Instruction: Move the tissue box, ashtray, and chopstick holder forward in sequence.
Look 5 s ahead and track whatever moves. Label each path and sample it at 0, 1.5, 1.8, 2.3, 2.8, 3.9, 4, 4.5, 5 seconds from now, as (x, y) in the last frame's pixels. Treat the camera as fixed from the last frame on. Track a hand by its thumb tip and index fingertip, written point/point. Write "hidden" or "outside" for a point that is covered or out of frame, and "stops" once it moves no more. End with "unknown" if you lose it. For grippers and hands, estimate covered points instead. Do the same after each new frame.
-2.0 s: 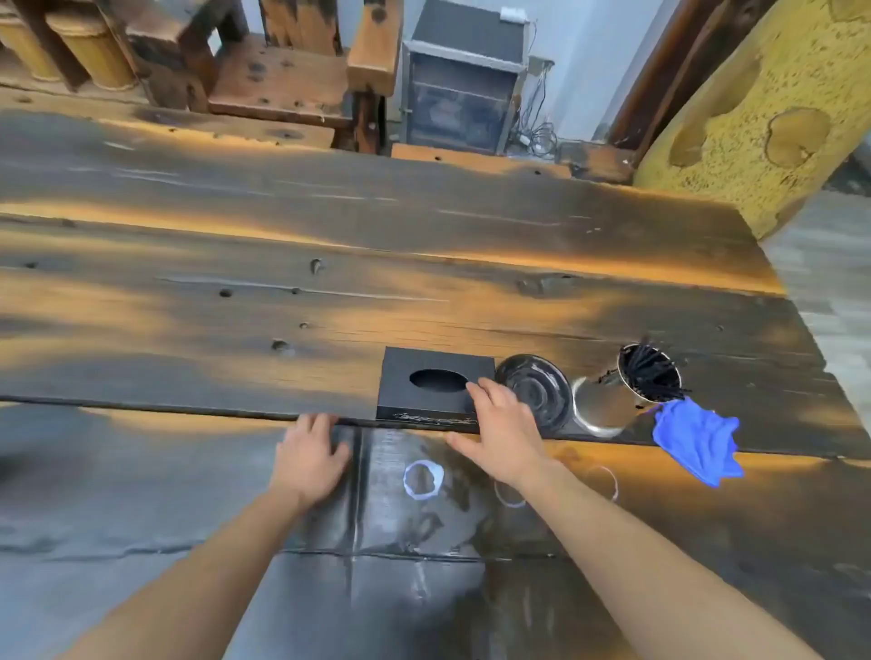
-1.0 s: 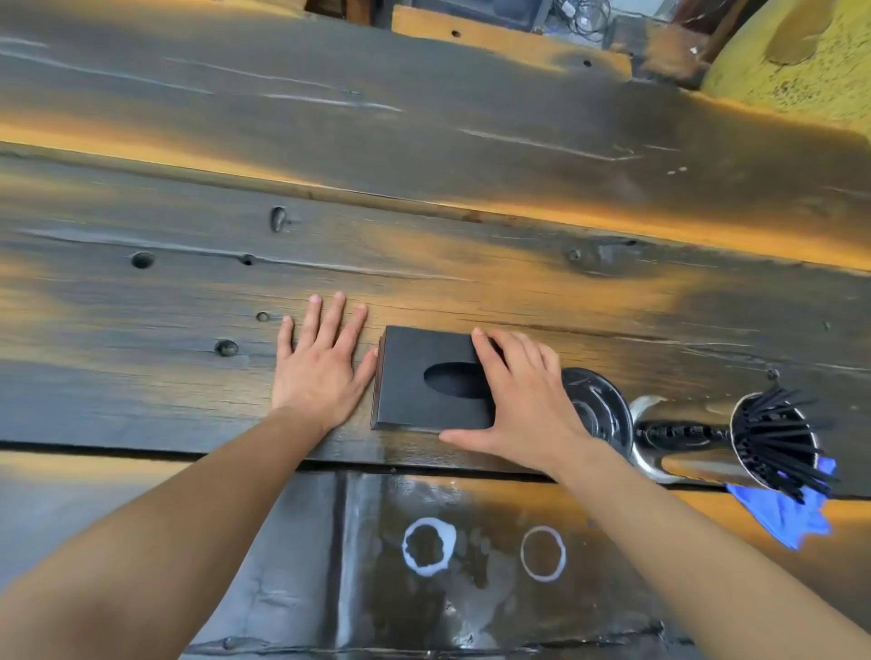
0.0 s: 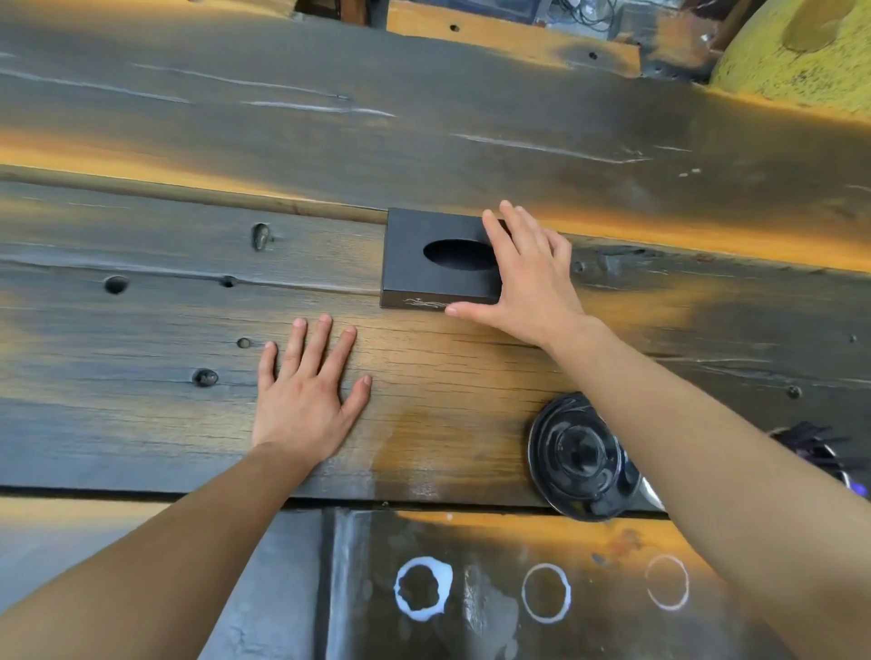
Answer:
round black ashtray: (584, 456) (594, 326) (595, 287) stops
steel holder with black chopsticks: (799, 457) (799, 457) (799, 457) (799, 457) (752, 484) (738, 280) (737, 278) (726, 277) (726, 277)
blue rag: (857, 489) (857, 489) (857, 489) (857, 489) (857, 489) (857, 489) (857, 489) (857, 489) (828, 521)
left hand: (362, 373)/(343, 325) (472, 399)/(448, 350) (472, 398)/(446, 349) (472, 396)/(446, 347) stops
right hand: (446, 302)/(491, 213) (613, 375)/(640, 358) (613, 334)/(641, 322) (602, 405)/(628, 407) (651, 473)/(722, 482) (686, 300)/(737, 306) (686, 297)/(737, 303) (708, 373)/(760, 372) (760, 468)/(797, 454)

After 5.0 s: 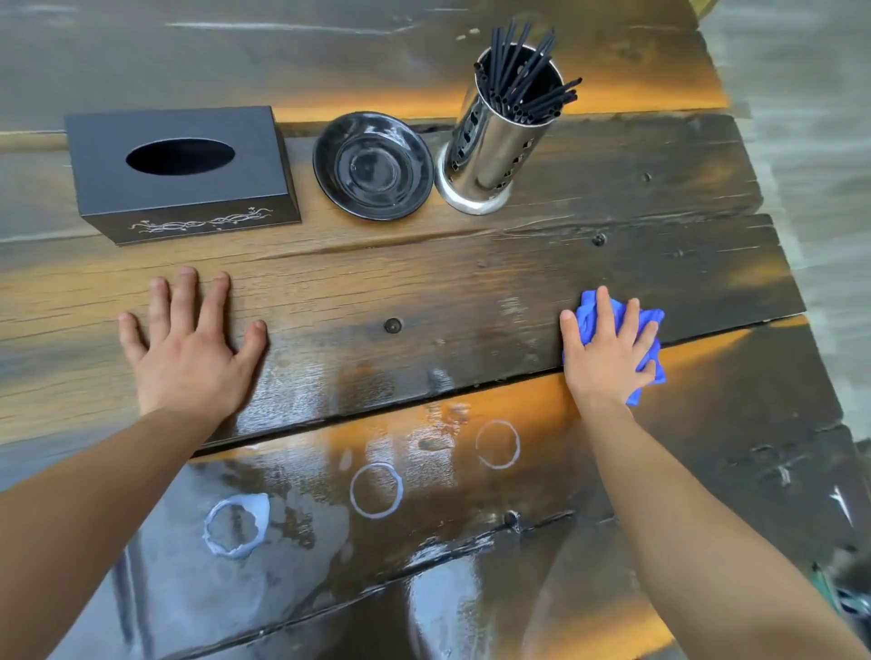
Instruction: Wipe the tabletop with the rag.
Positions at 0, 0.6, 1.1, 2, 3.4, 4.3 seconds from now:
blue rag: (619, 343) (578, 382) (329, 489) (56, 576) outside outside
left hand: (253, 321)/(206, 276) (256, 320)/(210, 277) (120, 445)/(112, 409) (77, 578)/(27, 532) (255, 596)/(219, 542) (256, 588)/(215, 541)
right hand: (569, 315)/(603, 294) (568, 355)/(578, 336) (395, 382)/(380, 390) (160, 494)/(146, 440) (394, 591)/(378, 552) (345, 572)/(324, 522)

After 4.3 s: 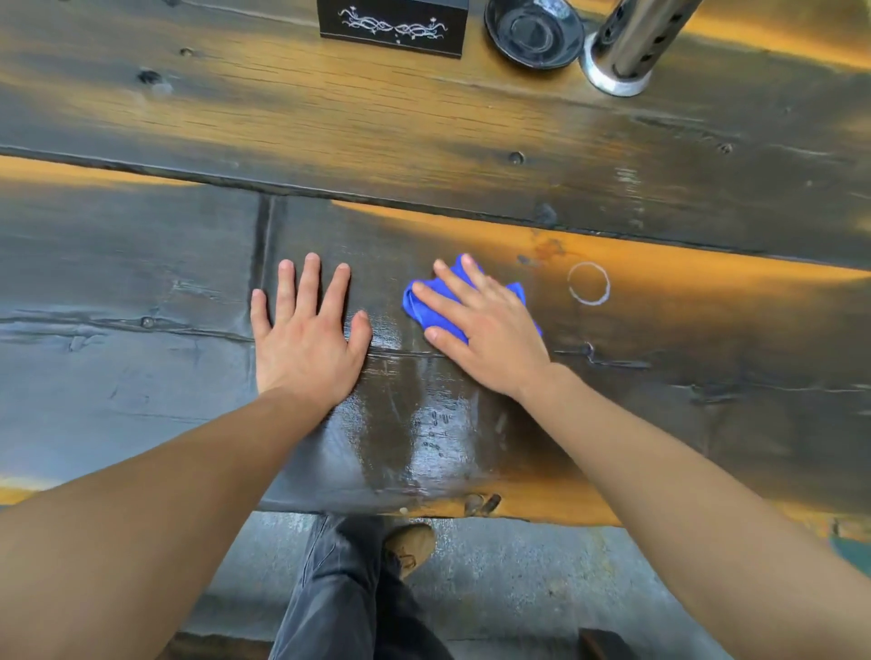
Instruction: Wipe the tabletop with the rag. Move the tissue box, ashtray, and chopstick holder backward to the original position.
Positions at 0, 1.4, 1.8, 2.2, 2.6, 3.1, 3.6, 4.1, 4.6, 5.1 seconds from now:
blue rag: (463, 305) (620, 258) (530, 312) (534, 365) (609, 383) (705, 374) (729, 391) (718, 402) (707, 412) (707, 412)
left hand: (356, 310)/(334, 265) (453, 329)/(433, 281) (448, 326)/(432, 283) (441, 327)/(432, 285) (442, 326)/(430, 282) (443, 327)/(430, 284) (442, 323)/(439, 286) (324, 181)/(307, 162) (305, 170)/(277, 120) (302, 164)/(275, 121)
right hand: (431, 327)/(422, 285) (602, 238)/(607, 209) (505, 314)/(501, 280) (507, 381)/(497, 347) (586, 384)/(582, 354) (691, 372)/(696, 342) (670, 354)/(696, 321) (452, 120)/(471, 90) outside (352, 16)/outside

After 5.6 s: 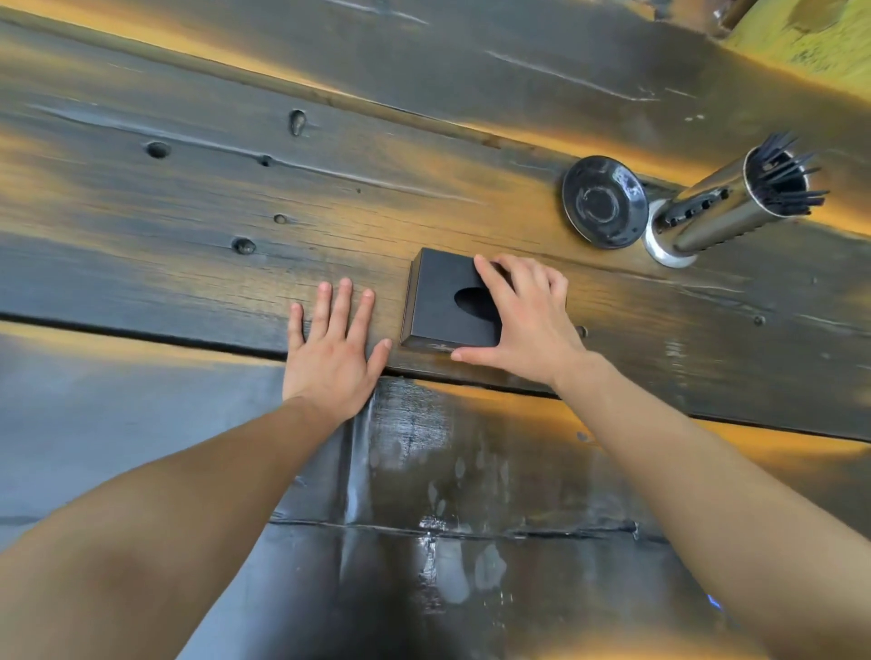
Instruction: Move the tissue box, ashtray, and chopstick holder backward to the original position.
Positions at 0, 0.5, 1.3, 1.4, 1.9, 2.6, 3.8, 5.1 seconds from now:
black tissue box: (476, 306) (473, 327) stops
round black ashtray: (604, 201) (604, 201) (604, 201) (604, 201) (605, 203) (614, 286) (595, 351) (595, 351)
steel holder with black chopsticks: (728, 205) (728, 205) (728, 205) (728, 205) (728, 205) (728, 205) (728, 205) (754, 277)
left hand: (383, 335)/(362, 288) (379, 333)/(362, 287) (500, 436)/(451, 402) (527, 429)/(468, 395) (524, 421)/(465, 395) stops
right hand: (453, 353)/(483, 260) (446, 375)/(479, 281) (595, 294)/(620, 275) (606, 279)/(626, 273) (617, 243)/(615, 247) (639, 323)/(639, 316) (681, 319)/(700, 312) (703, 301)/(751, 286)

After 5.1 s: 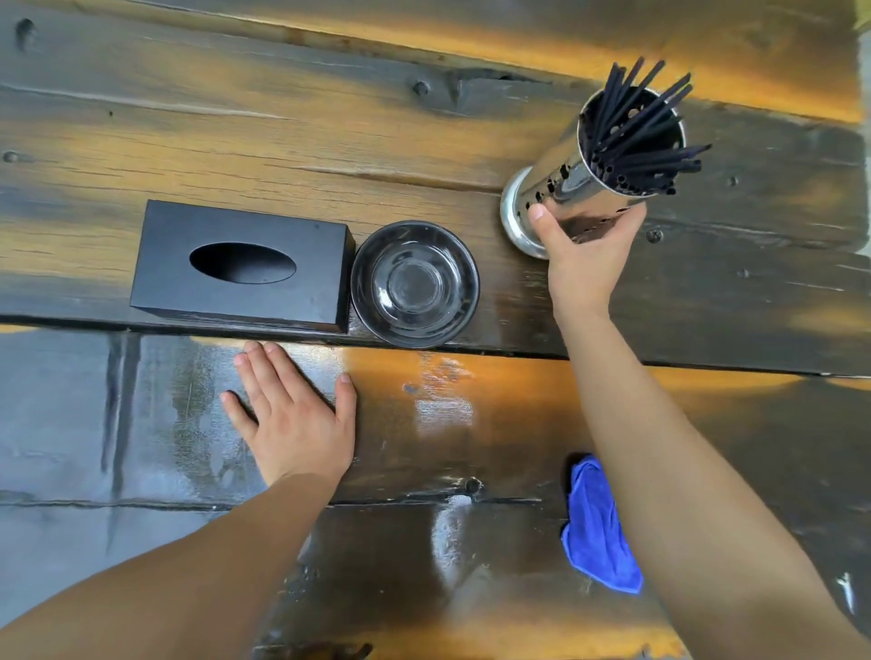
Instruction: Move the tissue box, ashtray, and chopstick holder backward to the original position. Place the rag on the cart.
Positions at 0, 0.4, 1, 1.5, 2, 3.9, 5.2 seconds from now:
steel holder with black chopsticks: (596, 171) (576, 268) (556, 282) (552, 281) (552, 281) hidden hidden
blue rag: (602, 528) (602, 528) (602, 528) (602, 528) (611, 576) outside outside
left hand: (333, 376)/(259, 349) (332, 376)/(259, 350) (332, 377)/(260, 351) (331, 376)/(257, 351) (330, 387)/(261, 348) outside outside
right hand: (532, 210)/(599, 185) (518, 302)/(572, 292) (491, 325)/(560, 303) (562, 474)/(612, 448) (567, 544)/(588, 513) outside outside

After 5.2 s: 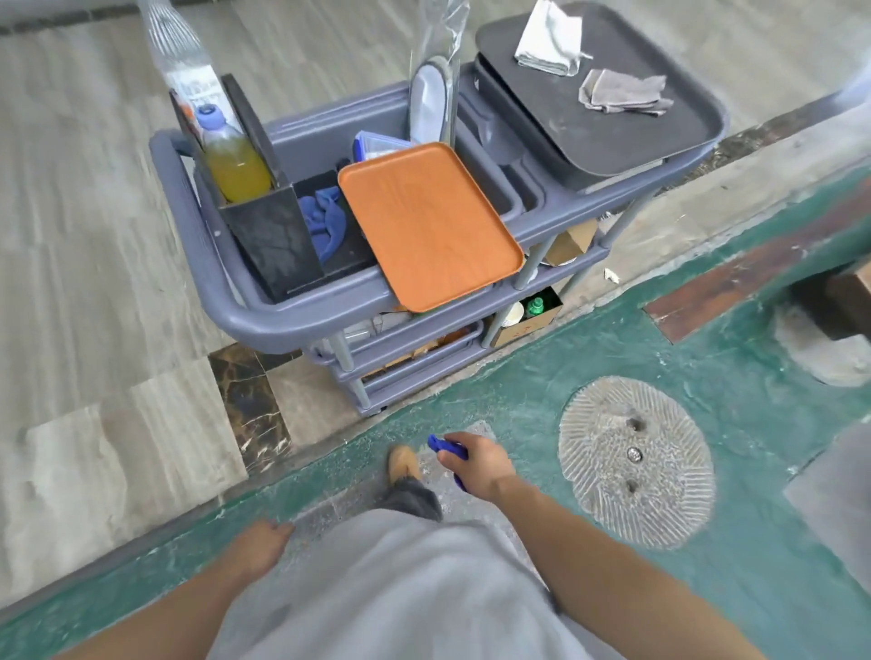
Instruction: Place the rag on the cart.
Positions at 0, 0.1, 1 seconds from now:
blue rag: (449, 455) (470, 431) (430, 186)
left hand: (286, 527)/(285, 545) (313, 483)/(309, 499) (376, 286)/(346, 280)
right hand: (440, 452)/(444, 442) (461, 430)/(464, 423) (426, 191)/(423, 174)

